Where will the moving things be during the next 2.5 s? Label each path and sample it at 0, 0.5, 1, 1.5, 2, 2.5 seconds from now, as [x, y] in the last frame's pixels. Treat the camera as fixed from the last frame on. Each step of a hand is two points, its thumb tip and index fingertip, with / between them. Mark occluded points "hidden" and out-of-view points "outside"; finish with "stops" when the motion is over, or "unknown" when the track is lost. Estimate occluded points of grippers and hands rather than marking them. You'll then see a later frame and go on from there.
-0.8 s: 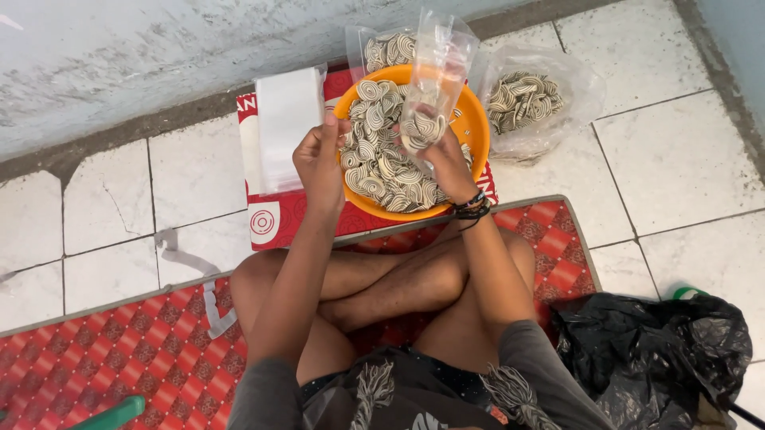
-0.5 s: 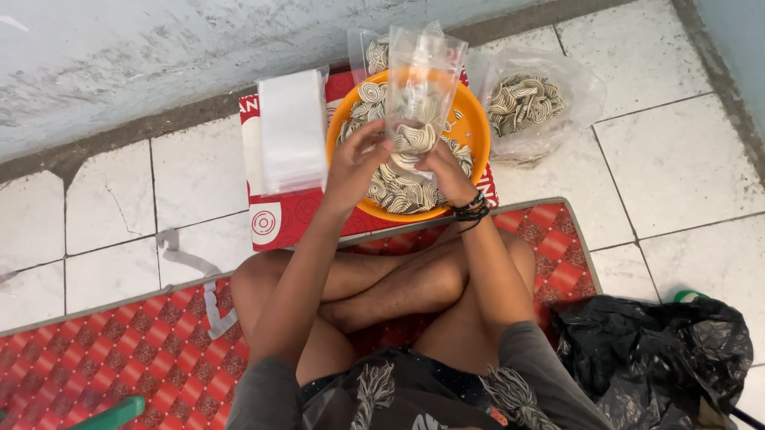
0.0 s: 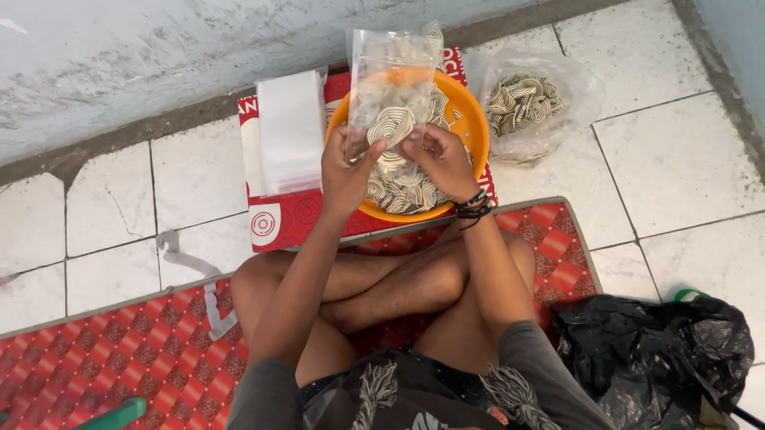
clear plastic pouch with a few spiral crackers: [391, 98] [398, 109] [409, 96] [414, 102] [395, 118] [406, 120]
left hand: [385, 145]/[365, 135] [401, 159]/[392, 134] [385, 158]/[381, 128] [367, 141]/[361, 134] [355, 136]/[337, 134] [367, 138]/[359, 133]
right hand: [406, 142]/[404, 138] [384, 170]/[410, 102] [402, 140]/[431, 96] [423, 134]/[418, 114] [411, 140]/[411, 134] [409, 142]/[408, 129]

